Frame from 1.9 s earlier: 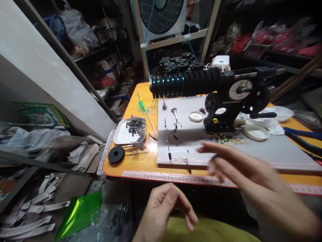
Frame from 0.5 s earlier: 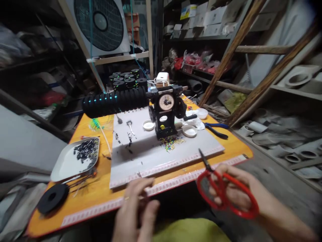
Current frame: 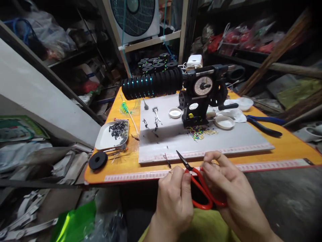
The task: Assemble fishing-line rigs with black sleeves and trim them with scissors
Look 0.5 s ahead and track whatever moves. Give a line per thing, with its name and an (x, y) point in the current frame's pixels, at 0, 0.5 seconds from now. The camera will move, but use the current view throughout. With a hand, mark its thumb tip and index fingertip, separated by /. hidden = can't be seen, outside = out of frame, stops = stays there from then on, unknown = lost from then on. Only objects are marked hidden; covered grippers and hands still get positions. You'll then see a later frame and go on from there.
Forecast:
red-handled scissors: (199, 184) (189, 185)
left hand: (182, 174)/(187, 191) (172, 183)/(184, 194)
right hand: (204, 164)/(203, 163) (196, 162)/(196, 157)

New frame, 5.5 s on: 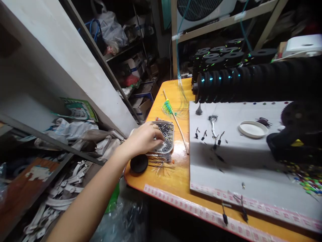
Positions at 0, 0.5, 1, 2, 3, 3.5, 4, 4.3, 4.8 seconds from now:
fishing-line rig with black sleeves: (225, 217) (225, 217) (225, 217) (232, 210) (244, 213) (239, 210) (235, 208) stops
small black sleeve: hidden (157, 136) (169, 159) outside hidden hidden hidden hidden hidden
left hand: (162, 140)/(163, 143) (159, 138)/(162, 140) outside outside outside unknown

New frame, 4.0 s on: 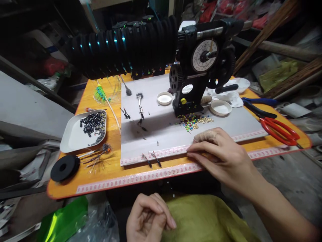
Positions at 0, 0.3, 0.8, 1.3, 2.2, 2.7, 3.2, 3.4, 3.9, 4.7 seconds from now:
fishing-line rig with black sleeves: (149, 163) (149, 164) (149, 165) (149, 165) (148, 173) (150, 171) (151, 174) (152, 174) (149, 166) (156, 176)
left hand: (163, 208)/(162, 207) (174, 202)/(163, 184) (175, 212)/(161, 188) (169, 214)/(156, 191) outside (176, 226)/(178, 228) (177, 230)/(165, 212) (177, 233)/(171, 216) (164, 217)/(174, 213) (171, 203)/(179, 205)
right hand: (193, 153)/(189, 152) (189, 188)/(183, 195) (178, 199)/(175, 195) (188, 218)/(179, 221) outside (182, 225)/(182, 216) (180, 220)/(184, 215) (179, 219)/(186, 216) (181, 207)/(175, 202) (202, 209)/(201, 214)

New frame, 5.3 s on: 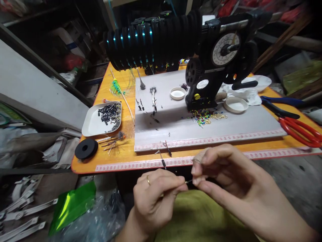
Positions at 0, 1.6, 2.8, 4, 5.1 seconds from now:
fishing-line rig with black sleeves: (164, 163) (164, 162) (160, 159) (159, 161) (155, 160)
left hand: (181, 185)/(187, 184) (179, 180)/(182, 183) (169, 179)/(172, 183) (175, 181)/(176, 181) (172, 181)/(173, 181)
right hand: (198, 181)/(203, 172) (196, 180)/(192, 177) (181, 178)/(175, 183) (188, 178)/(182, 178) (189, 177)/(183, 176)

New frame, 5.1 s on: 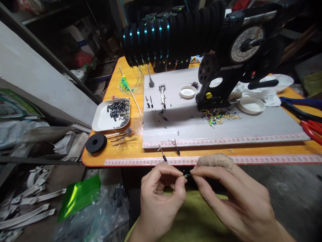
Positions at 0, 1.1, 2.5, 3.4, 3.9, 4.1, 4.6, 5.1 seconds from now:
fishing-line rig with black sleeves: (165, 158) (174, 155) (201, 166) (206, 164) (202, 161) (202, 161) (204, 160) (205, 160)
left hand: (182, 179)/(183, 180) (191, 184)/(190, 189) (193, 173)/(194, 172) (191, 166)/(199, 167) (191, 158)/(193, 162) (190, 159)/(193, 162) (187, 157)/(193, 161) (188, 157)/(193, 161)
right hand: (200, 177)/(195, 175) (190, 182)/(189, 188) (215, 168)/(213, 171) (216, 164)/(213, 163) (213, 162)/(210, 160) (212, 162)/(209, 160) (219, 164)/(217, 160) (224, 163)/(222, 162)

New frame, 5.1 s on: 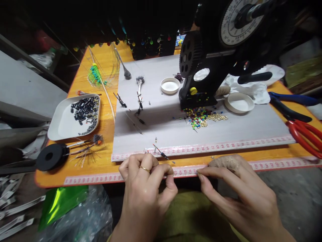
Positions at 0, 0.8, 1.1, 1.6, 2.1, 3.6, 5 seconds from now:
red-handled scissors: (304, 136) (304, 136) (304, 136) (304, 136) (304, 136) (304, 136) outside
fishing-line rig with black sleeves: (185, 172) (184, 174) (184, 174) (196, 190) (179, 179) (166, 169) (151, 175)
left hand: (165, 170)/(171, 175) (165, 171)/(168, 176) (166, 172)/(168, 177) (170, 200)/(179, 210) (192, 205)/(208, 216) (201, 219)/(221, 228) (169, 194)/(188, 210)
right hand: (205, 175)/(202, 175) (202, 177)/(199, 175) (203, 177)/(202, 177) (209, 188)/(205, 189) (201, 217)/(201, 223) (211, 236)/outside outside/(201, 221)

